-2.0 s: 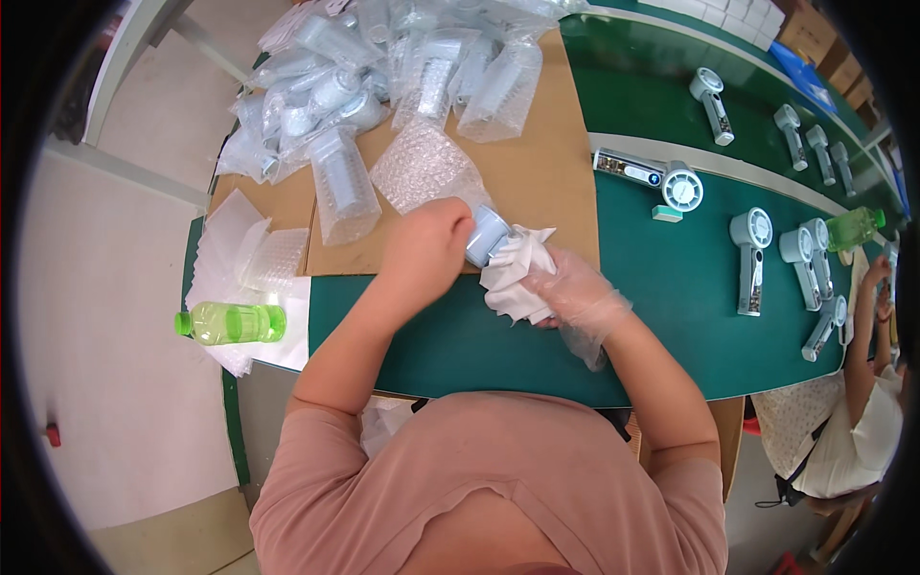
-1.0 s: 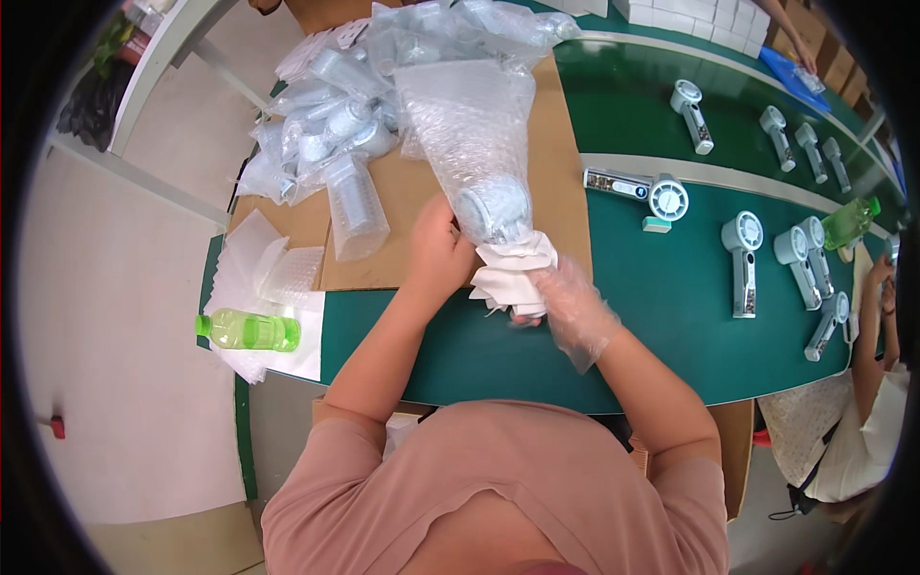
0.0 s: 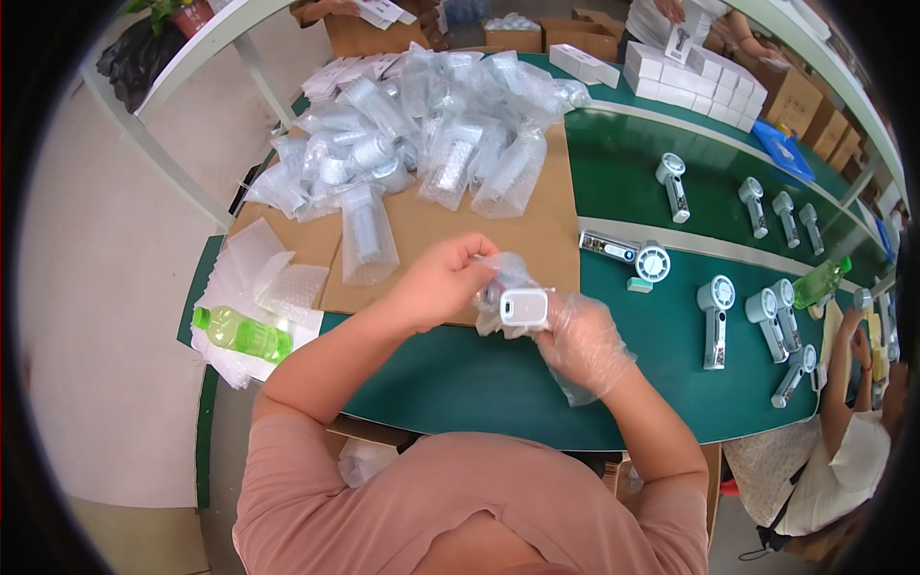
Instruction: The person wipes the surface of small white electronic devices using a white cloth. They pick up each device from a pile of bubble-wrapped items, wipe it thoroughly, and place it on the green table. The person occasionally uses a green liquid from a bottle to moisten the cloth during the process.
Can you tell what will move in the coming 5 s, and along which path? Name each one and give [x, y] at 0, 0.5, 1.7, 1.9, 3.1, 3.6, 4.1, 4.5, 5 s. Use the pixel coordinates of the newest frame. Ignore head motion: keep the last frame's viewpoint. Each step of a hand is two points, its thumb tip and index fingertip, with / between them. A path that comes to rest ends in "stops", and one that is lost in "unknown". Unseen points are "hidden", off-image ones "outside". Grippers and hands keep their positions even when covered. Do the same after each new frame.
white cloth: [520, 325] [605, 331] [664, 315] [659, 311] [677, 322] [680, 314] [701, 303] [688, 307] [627, 300]
pale blue handheld fan: [519, 300] [488, 245] hidden hidden hidden hidden hidden hidden hidden
bubble wrap bag: [503, 287] [486, 224] hidden hidden hidden hidden hidden hidden hidden
pale blue handheld fan: [673, 185] [673, 185] [673, 185] [673, 185] [673, 185] [673, 185] [638, 171] [567, 166] [501, 226]
bubble-wrapped handheld fan: [367, 234] [367, 234] [367, 234] [367, 234] [367, 234] [380, 162] [366, 188] stops
left hand: [493, 264]/[497, 265] [463, 140]/[458, 145] [378, 178]/[338, 138] [389, 185]/[343, 148] [383, 157]/[349, 131] [388, 177]/[385, 155] [655, 220]/[650, 199] [563, 211]/[563, 207] [256, 306]/[199, 329]
right hand: [542, 329]/[534, 310] [623, 326]/[621, 269] [679, 306]/[649, 292] [674, 302]/[650, 290] [681, 314]/[657, 319] [702, 287]/[667, 290] [727, 289]/[696, 252] [710, 296]/[673, 256] [657, 273]/[602, 245]

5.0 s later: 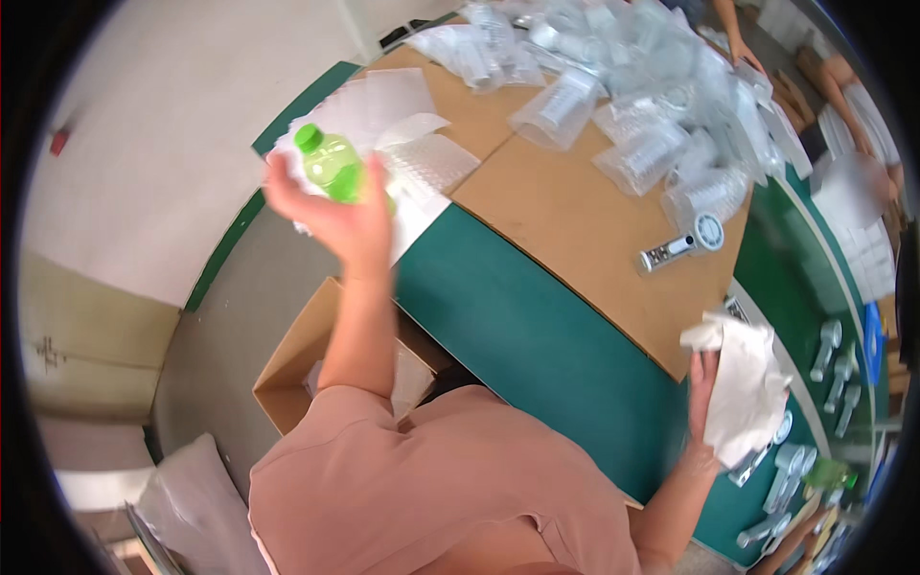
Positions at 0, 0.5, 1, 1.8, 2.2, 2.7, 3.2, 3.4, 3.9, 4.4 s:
white cloth: [742, 385] [685, 311] [688, 313] [695, 338] [726, 342] [767, 326] [675, 280] [685, 309] [691, 301] [641, 306]
green plastic bottle: [338, 170] [535, 267] [599, 365] [443, 198] [355, 190] stops
pale blue handheld fan: [681, 244] [681, 244] [681, 244] [681, 244] [681, 244] [672, 259] [659, 313] [668, 321] [693, 293] [705, 332]
left hand: [379, 164]/[289, 161] [543, 282]/[560, 267] [620, 320]/[635, 376] [465, 229]/[438, 179] [348, 193]/[293, 181] [631, 261]/[629, 250] [626, 300]/[618, 308] [630, 311]/[627, 312] [656, 316]/[657, 306] [632, 335]/[637, 330]
right hand: [776, 380]/[754, 323] [729, 297]/[693, 256] [715, 298]/[700, 277] [726, 325]/[712, 298] [751, 326]/[739, 299] [770, 323]/[762, 299] [672, 294]/[676, 275] [703, 291]/[692, 276] [719, 305]/[692, 277] [642, 319]/[642, 313]

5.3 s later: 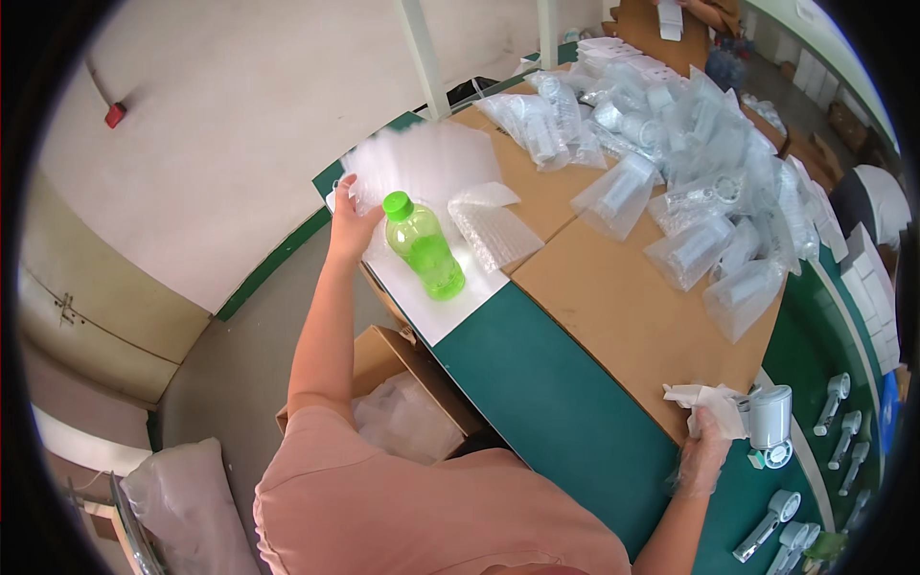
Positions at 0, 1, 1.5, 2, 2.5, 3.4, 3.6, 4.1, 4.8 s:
white cloth: [710, 407] [707, 407] [699, 400] [703, 403] [708, 401] [658, 411] [657, 405] [664, 408] [663, 417]
pale blue handheld fan: [758, 414] [754, 416] [745, 407] [736, 413] [743, 370] [676, 376] [678, 381] [695, 378] [672, 385]
bubble wrap bag: hidden hidden hidden hidden [647, 266] [629, 279] [653, 286] [724, 301] [612, 296]
stack of empty bubble wrap bags: [420, 170] [500, 193] [499, 201] stops
left hand: [384, 208]/[353, 177] [577, 99]/[538, 63] [499, 143]/[490, 103] [508, 154]/[509, 143] [653, 315]/[649, 306] [646, 319]/[641, 322] [668, 351]/[670, 352] [695, 327]/[702, 324] [631, 318]/[626, 327]
right hand: [702, 410]/[718, 387] [698, 412]/[712, 389] [693, 406]/[700, 387] [702, 403]/[720, 388] [714, 402]/[729, 386] [674, 397]/[656, 404] [672, 394]/[652, 399] [681, 402]/[669, 398] [675, 404]/[664, 405]

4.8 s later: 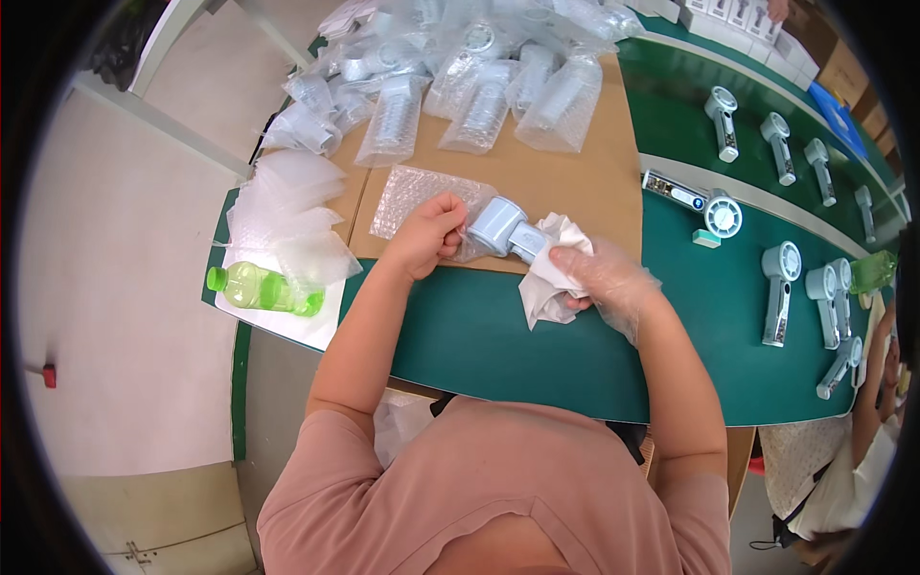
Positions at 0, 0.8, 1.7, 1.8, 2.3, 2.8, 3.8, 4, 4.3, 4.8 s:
white cloth: [553, 270] [532, 268] [566, 246] [580, 241] [597, 295] [724, 244] [766, 229] [685, 206] [666, 209] [663, 232]
pale blue handheld fan: [517, 237] [530, 211] [562, 201] [544, 184] [540, 249] [363, 82] hidden hidden hidden hidden
bubble wrap bag: [428, 206] [448, 133] [511, 132] [503, 130] [534, 257] [357, 79] hidden hidden hidden hidden
pale blue handheld fan: [723, 122] [723, 122] [723, 122] [723, 122] [723, 122] [723, 122] [677, 111] [669, 226] [654, 271] [678, 226]
left hand: [461, 209]/[464, 219] [504, 188]/[509, 175] [554, 195]/[548, 186] [561, 204]/[557, 197] [519, 206]/[514, 218] [332, 41]/[330, 44] [608, 132]/[607, 109] [573, 244]/[578, 203] [567, 290]/[575, 248] [610, 290]/[607, 271]
right hand: [551, 250]/[550, 258] [573, 230]/[542, 235] [584, 222]/[588, 223] [589, 223]/[590, 224] [584, 313]/[583, 284] [765, 241]/[736, 208] [804, 250]/[774, 193] [675, 237]/[707, 186] [684, 197]/[648, 187] [673, 223]/[644, 202]

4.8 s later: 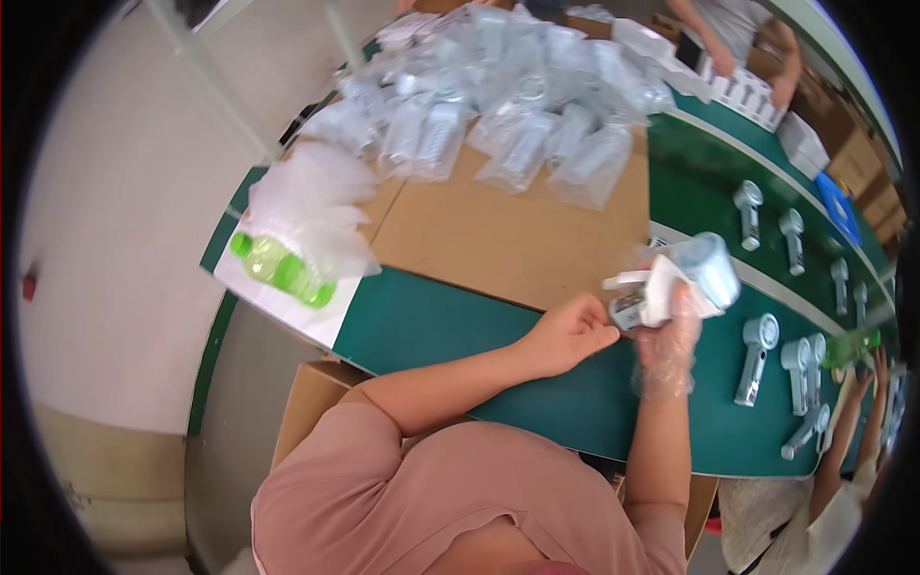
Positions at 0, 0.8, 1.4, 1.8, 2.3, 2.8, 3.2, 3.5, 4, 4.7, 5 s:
white cloth: [661, 290] [595, 300] [600, 305] [580, 325] [569, 316] [569, 309] [570, 308] [584, 298] [588, 305] [578, 312] [577, 314]
pale blue handheld fan: [678, 283] [622, 257] [611, 261] [568, 289] [578, 281] [588, 287] [597, 288] [624, 260] [615, 263] [584, 275] [577, 277]
bubble wrap bag: hidden hidden [500, 224] [494, 215] [517, 192] [517, 192] [537, 190] [610, 162] [623, 202] [589, 194] [574, 191]
left hand: [606, 336]/[605, 318] [360, 151]/[355, 145] [531, 273]/[522, 270] [523, 249]/[521, 254] [556, 241]/[551, 239] [550, 231]/[550, 223] [570, 248]/[576, 237] [541, 240]/[543, 228] [561, 225]/[566, 192] [536, 225]/[541, 217] [525, 234]/[526, 226]
right hand: [671, 284]/[648, 263] [586, 299]/[589, 280] [595, 294]/[601, 283] [572, 308]/[564, 308] [567, 302]/[566, 296] [562, 306]/[568, 297] [563, 306]/[573, 298] [589, 284]/[580, 279] [594, 287]/[576, 283] [580, 291]/[566, 293] [583, 290]/[569, 292]

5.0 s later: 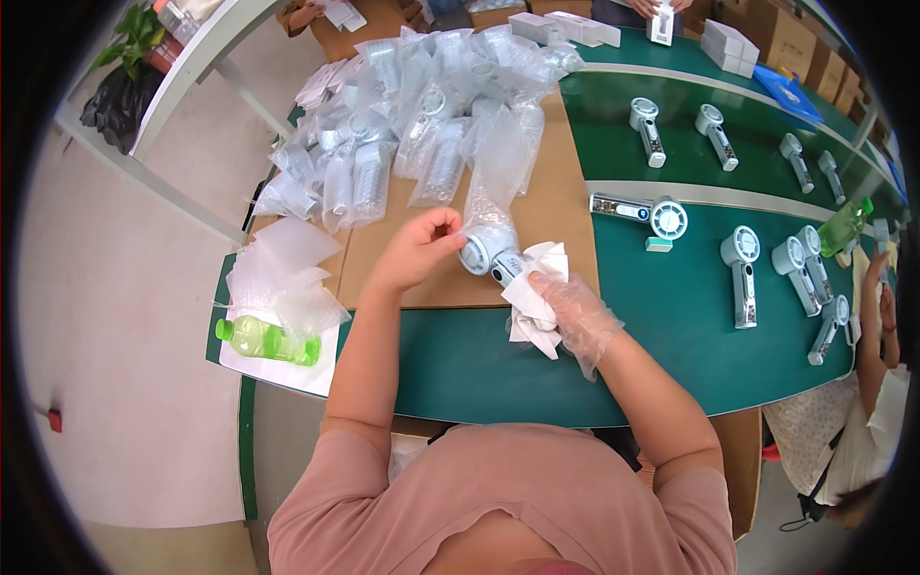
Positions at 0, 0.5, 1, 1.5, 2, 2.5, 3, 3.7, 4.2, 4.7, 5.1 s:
white cloth: [536, 296] [542, 274] [541, 260] [541, 253] [539, 245] [535, 264] [549, 249] [573, 271] [633, 245] [695, 252] [719, 241]
pale blue handheld fan: [502, 263] [532, 228] [517, 227] [512, 229] [515, 222] [515, 231] [499, 232] [503, 286] hidden hidden hidden
bubble wrap bag: [493, 183] [489, 176] [491, 198] [485, 205] [485, 206] [482, 201] [493, 267] [500, 264] hidden hidden hidden
pale blue handheld fan: [648, 131] [648, 131] [648, 131] [648, 131] [648, 131] [648, 131] [648, 131] [648, 131] [648, 131] [611, 121] [598, 126]
left hand: [461, 239]/[460, 231] [513, 249]/[498, 225] [511, 231]/[502, 200] [509, 237]/[512, 207] [509, 253]/[520, 232] [503, 236]/[504, 232] [484, 219]/[492, 223] [464, 195]/[463, 204] [310, 138]/[307, 135] [621, 161]/[610, 135] [558, 152]/[553, 129]
right hand: [531, 271]/[524, 278] [547, 254]/[530, 264] [528, 267]/[541, 254] [522, 265]/[537, 248] [524, 255]/[535, 242] [532, 244]/[521, 253] [540, 281]/[544, 251] [561, 290]/[558, 257] [674, 233]/[643, 215] [730, 235]/[674, 212] [737, 240]/[717, 205]

